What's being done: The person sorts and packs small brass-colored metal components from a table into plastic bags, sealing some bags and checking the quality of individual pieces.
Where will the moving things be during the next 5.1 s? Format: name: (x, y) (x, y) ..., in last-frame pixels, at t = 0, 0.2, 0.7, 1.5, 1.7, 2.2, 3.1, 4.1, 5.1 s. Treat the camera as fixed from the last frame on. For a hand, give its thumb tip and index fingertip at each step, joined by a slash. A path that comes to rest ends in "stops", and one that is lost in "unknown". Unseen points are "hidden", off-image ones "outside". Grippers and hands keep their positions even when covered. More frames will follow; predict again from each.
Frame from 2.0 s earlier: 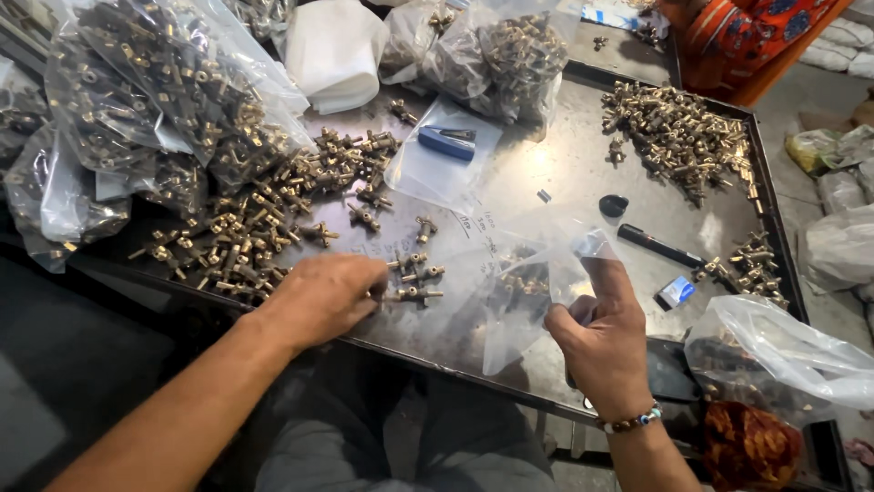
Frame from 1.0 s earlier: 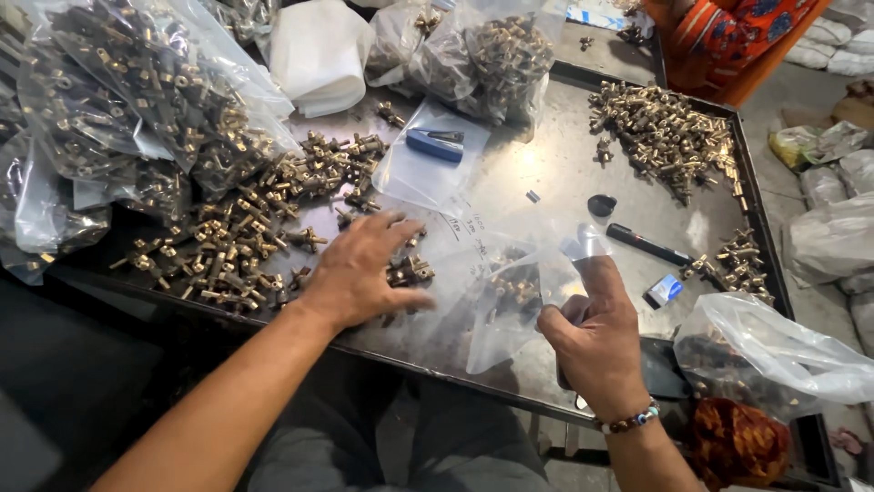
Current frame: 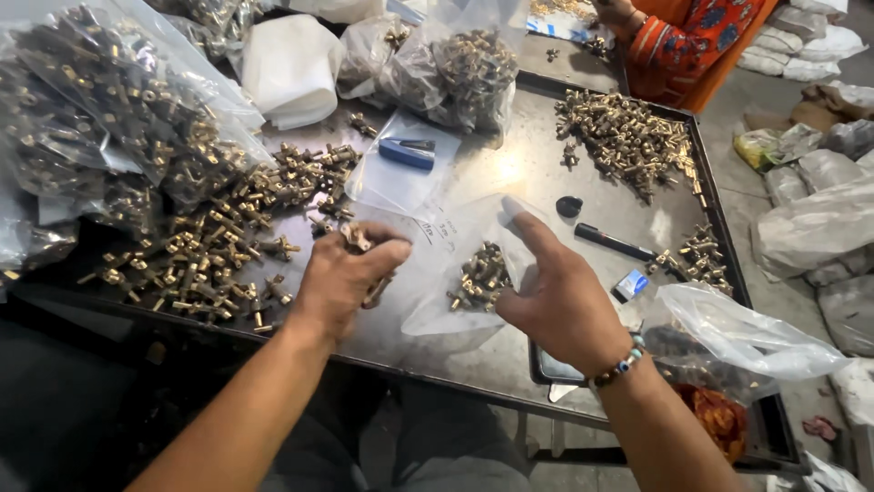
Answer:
clear plastic bag with brass parts: (475, 273) (477, 291) (496, 278) (495, 294) (497, 303) (495, 302) (463, 284) (475, 279) (472, 273)
handful of brass fittings: (366, 257) (463, 228) hidden hidden hidden hidden hidden hidden hidden
handful of brass fittings: hidden hidden hidden (351, 303) (365, 311) (360, 314) (361, 315) (369, 319) (381, 314)
left hand: (408, 254)/(407, 248) (509, 239)/(506, 232) (453, 255)/(448, 220) (314, 296)/(303, 257) (330, 299)/(318, 268) (337, 308)/(332, 267) (346, 302)/(345, 254) (332, 321)/(343, 269) (360, 301)/(376, 278)
right hand: (506, 297)/(509, 208) (499, 296)/(509, 189) (527, 291)/(560, 205) (482, 334)/(523, 270) (483, 335)/(518, 270) (479, 341)/(515, 272) (467, 272)/(475, 202) (506, 262)/(513, 188) (513, 268)/(518, 196)

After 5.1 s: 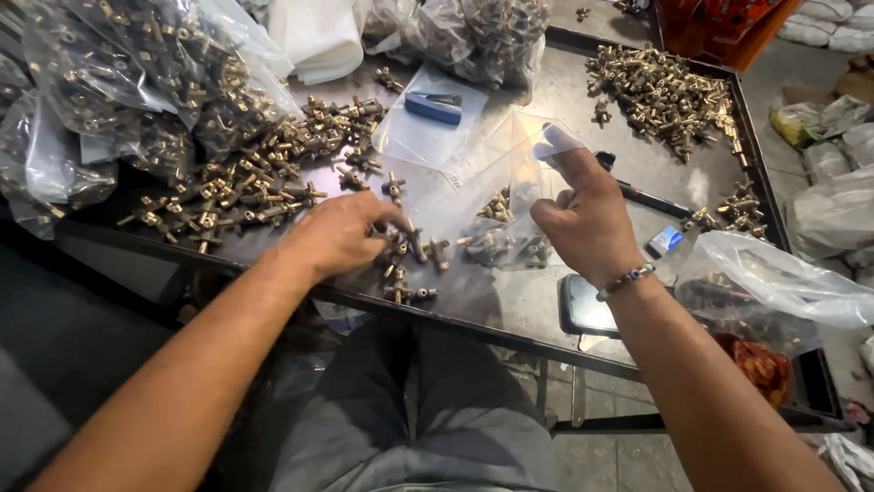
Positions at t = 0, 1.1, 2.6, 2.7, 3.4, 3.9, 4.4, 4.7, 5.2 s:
clear plastic bag with brass parts: (500, 213) (496, 217) (536, 215) (532, 215) (506, 219) (508, 216) (517, 216) (519, 216) (530, 243)
handful of brass fittings: hidden hidden hidden (354, 125) (414, 235) (414, 235) (439, 246) (413, 220) (561, 158)
left hand: (386, 245)/(402, 224) (424, 293)/(427, 240) (383, 108)/(390, 81) (357, 139)/(363, 100) (342, 205)/(374, 163) (365, 194)/(360, 187) (458, 262)/(462, 242) (424, 231)/(424, 212) (582, 165)/(583, 135)
right hand: (542, 206)/(548, 132) (536, 207)/(544, 130) (577, 217)/(596, 153) (555, 233)/(583, 173) (513, 274)/(556, 211) (517, 273)/(560, 211) (559, 223)/(590, 152) (556, 232)/(581, 156) (544, 232)/(572, 143)

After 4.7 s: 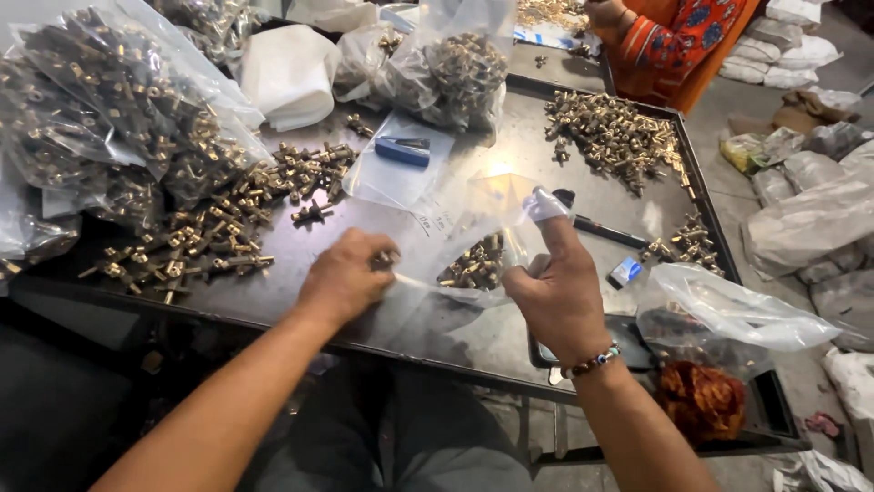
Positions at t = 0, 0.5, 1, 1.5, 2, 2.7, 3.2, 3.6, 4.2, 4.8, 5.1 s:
clear plastic bag with brass parts: (478, 257) (490, 282) (469, 259) (458, 263) (451, 267) (459, 264) (448, 262) (441, 260) (467, 251) (456, 248) (446, 262)
handful of brass fittings: (381, 261) (510, 204) hidden hidden hidden hidden hidden hidden hidden hidden hidden
handful of brass fittings: hidden hidden hidden (269, 268) (334, 299) (342, 295) (386, 304) (351, 272) hidden hidden hidden
left hand: (392, 272)/(392, 253) (529, 210)/(529, 183) (343, 212)/(357, 193) (250, 290)/(267, 237) (262, 287)/(274, 249) (345, 311)/(338, 248) (390, 332)/(410, 293) (370, 294)/(363, 268) (436, 256)/(440, 231) (383, 198)/(379, 168) (239, 244)/(204, 221)
right hand: (512, 271)/(532, 200) (502, 271)/(522, 188) (508, 268)/(520, 197) (469, 319)/(500, 248) (468, 318)/(496, 251) (471, 317)/(494, 249) (482, 280)/(488, 220) (477, 280)/(482, 206) (504, 273)/(506, 196) (504, 252)/(499, 189) (477, 312)/(483, 250)

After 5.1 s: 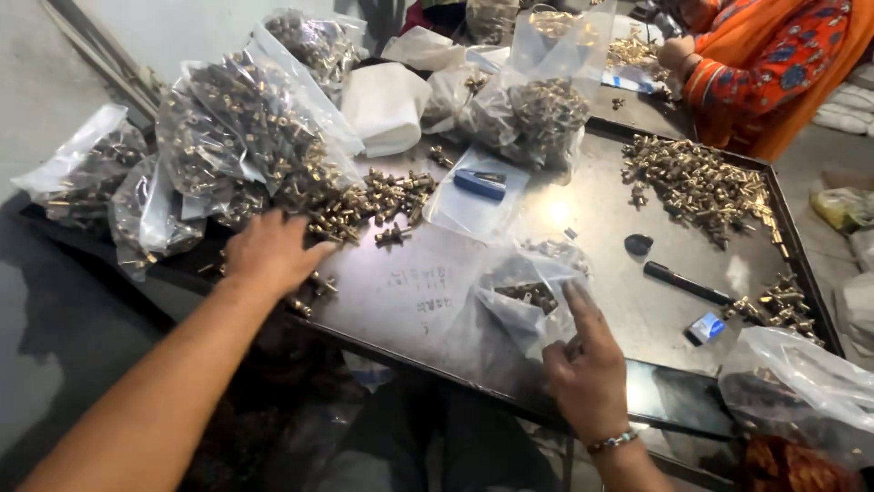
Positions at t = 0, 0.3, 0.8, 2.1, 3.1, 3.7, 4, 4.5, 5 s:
clear plastic bag with brass parts: (530, 292) (532, 293) (530, 293) (533, 274) (537, 292) (538, 289) (538, 288) (548, 295) (564, 285)
handful of brass fittings: (300, 276) (340, 278) (397, 309) (447, 319) (460, 309) (434, 290) (466, 311) (554, 237) hidden
left hand: (336, 251)/(308, 227) (360, 279)/(355, 253) (358, 316)/(355, 278) (458, 356)/(467, 294) (461, 324)/(450, 304) (445, 304)/(447, 285) (472, 324)/(473, 296) (563, 245)/(554, 239) (522, 287)/(542, 265)
right hand: (557, 346)/(569, 285) (554, 352)/(571, 286) (553, 352)/(568, 286) (566, 291)/(577, 219) (599, 334)/(582, 276) (586, 327)/(600, 249) (589, 333)/(590, 241) (586, 326)/(586, 238) (604, 317)/(619, 232)

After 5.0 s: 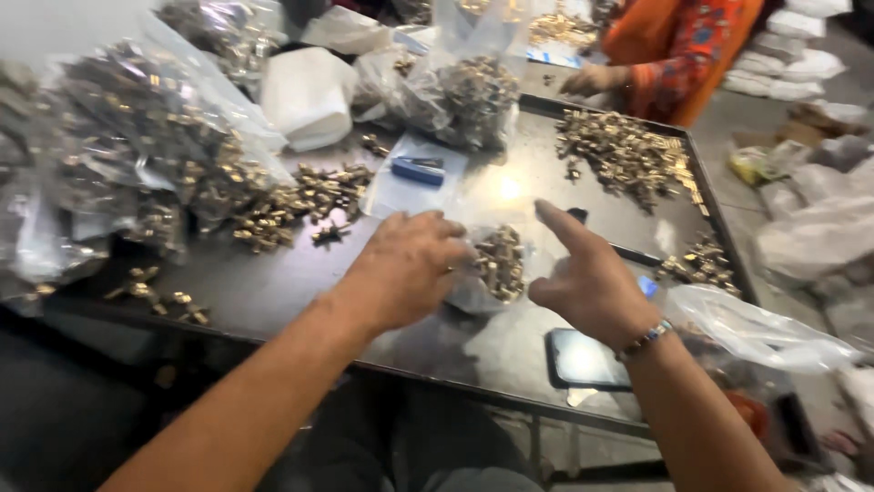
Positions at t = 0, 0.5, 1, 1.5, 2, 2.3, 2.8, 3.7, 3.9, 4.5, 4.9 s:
clear plastic bag with brass parts: (494, 265) (466, 288) (463, 288) (465, 289) (467, 288) (465, 288) (466, 287) (466, 280) (464, 279) (480, 272) (469, 276)
handful of brass fittings: (266, 225) (276, 224) (322, 287) (334, 300) (344, 307) (344, 307) (340, 307) (351, 285) (347, 279) hidden hidden
handful of brass fittings: hidden hidden hidden hidden hidden hidden hidden hidden hidden (318, 203) (338, 221)
left hand: (454, 273)/(471, 248) (296, 251)/(274, 200) (275, 284)/(287, 241) (298, 284)/(320, 244) (324, 252)/(355, 214) (321, 261)/(324, 227) (317, 296)/(307, 272) (370, 293)/(367, 277) (378, 265)/(375, 259) (451, 232)/(448, 212) (361, 232)/(336, 194)
right hand: (534, 291)/(540, 206) (489, 344)/(514, 272) (487, 343)/(516, 275) (488, 345)/(512, 273) (488, 342)/(513, 273) (489, 341)/(511, 271) (486, 342)/(512, 273) (506, 309)/(510, 227) (506, 307)/(506, 224) (518, 303)/(537, 228) (488, 334)/(505, 269)

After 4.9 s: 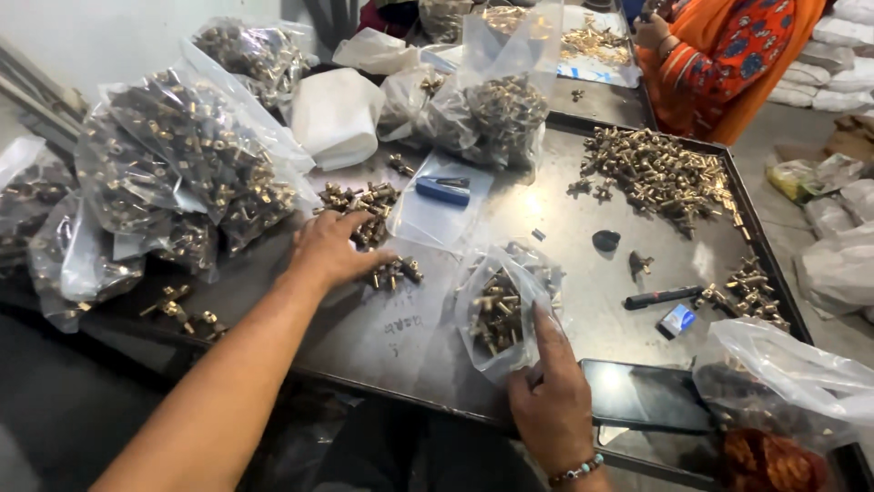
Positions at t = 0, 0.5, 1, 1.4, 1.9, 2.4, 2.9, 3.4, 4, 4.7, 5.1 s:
clear plastic bag with brass parts: (503, 309) (501, 308) (502, 310) (502, 308) (503, 310) (500, 309) (509, 305) (517, 305) (532, 307) (496, 329) (476, 345)
handful of brass fittings: (369, 246) (384, 323) (386, 322) (390, 321) (389, 338) (399, 336) (404, 336) (423, 298) hidden hidden hidden
left hand: (391, 257)/(367, 217) (342, 290)/(337, 263) (387, 327)/(365, 276) (421, 352)/(405, 270) (355, 303)/(359, 270) (419, 370)/(418, 295) (413, 349)/(405, 333) (453, 270)/(453, 272) (494, 279)/(470, 267) (427, 236)/(411, 243) (383, 273)/(357, 301)
right hand: (522, 371)/(542, 303) (521, 371)/(541, 301) (522, 373)/(541, 302) (523, 373)/(542, 302) (524, 373)/(542, 302) (523, 373)/(545, 302) (557, 331)/(563, 241) (565, 336)/(567, 242) (573, 366)/(554, 319) (637, 322)/(628, 304) (615, 335)/(601, 321)

